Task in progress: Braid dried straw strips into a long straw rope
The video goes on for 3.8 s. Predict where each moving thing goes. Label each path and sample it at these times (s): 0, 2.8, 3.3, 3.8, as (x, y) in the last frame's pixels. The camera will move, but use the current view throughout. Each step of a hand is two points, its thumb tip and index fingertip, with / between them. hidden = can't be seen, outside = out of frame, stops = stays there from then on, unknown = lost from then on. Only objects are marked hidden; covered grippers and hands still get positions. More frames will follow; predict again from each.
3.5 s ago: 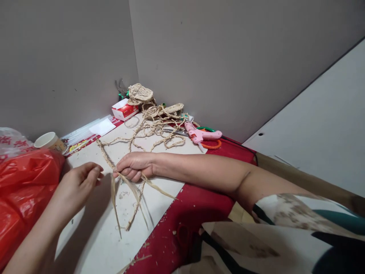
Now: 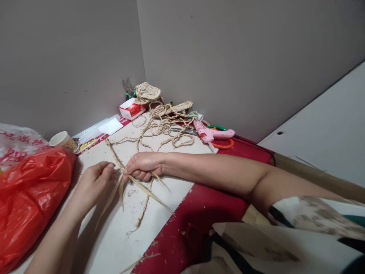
braided straw rope: (121, 166) hidden hidden (132, 172)
red plastic bag: (33, 194) outside outside outside
right hand: (126, 176)/(126, 180) (44, 195)/(40, 196) (27, 194)/(35, 193) outside

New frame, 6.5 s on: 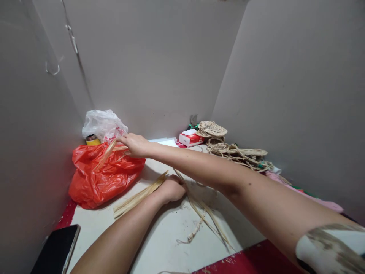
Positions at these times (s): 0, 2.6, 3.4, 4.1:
braided straw rope: (186, 187) (191, 197) (189, 189) (190, 190)
red plastic bag: (104, 174) (101, 168) (95, 165) (106, 167)
left hand: (187, 189)/(189, 194) (194, 188)/(189, 186) (187, 189)/(192, 194) (191, 188)/(191, 191)
right hand: (126, 153)/(116, 143) (130, 189)/(131, 184) (121, 150)/(122, 151) (126, 162)/(124, 153)

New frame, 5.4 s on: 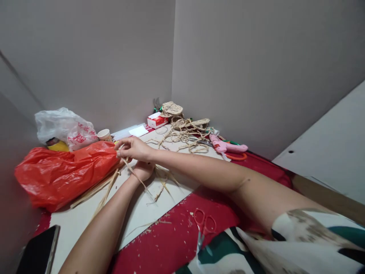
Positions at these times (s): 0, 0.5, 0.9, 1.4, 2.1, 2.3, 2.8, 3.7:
single dried straw strip: (137, 177) (175, 164) (171, 155) (181, 164) (173, 162) (176, 172) (171, 188) (173, 186)
right hand: (118, 156)/(115, 151) (156, 147)/(154, 148) (158, 149)/(162, 150) (159, 152)/(160, 150) (160, 154)/(160, 153) (159, 155)/(160, 155) (156, 166)/(155, 166) (158, 162)/(159, 164)

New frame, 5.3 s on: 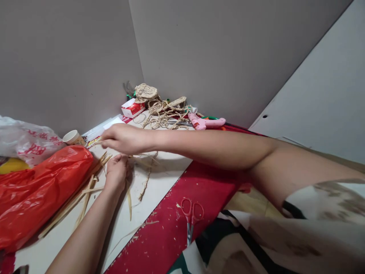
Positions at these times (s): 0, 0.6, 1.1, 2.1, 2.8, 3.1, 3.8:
right hand: (102, 147)/(109, 153) (136, 154)/(137, 154) (137, 151)/(136, 152) (133, 154)/(135, 157) (123, 159)/(130, 160) (121, 151)/(129, 155) (127, 154)/(138, 156)

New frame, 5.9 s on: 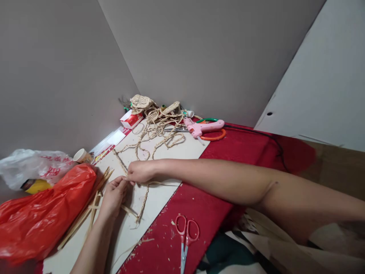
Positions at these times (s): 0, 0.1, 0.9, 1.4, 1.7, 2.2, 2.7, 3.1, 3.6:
left hand: (130, 177)/(129, 185) (130, 179)/(128, 187) (127, 179)/(125, 186) (128, 181)/(130, 187) (132, 184)/(131, 187) (140, 193)/(137, 196) (129, 179)/(129, 184) (132, 179)/(128, 187) (129, 178)/(124, 188)
right hand: (128, 181)/(135, 186) (123, 182)/(132, 191) (119, 169)/(129, 173) (123, 183)/(134, 184) (127, 182)/(131, 184) (127, 183)/(133, 181) (128, 181)/(130, 183) (134, 180)/(135, 184) (131, 186)/(135, 189)

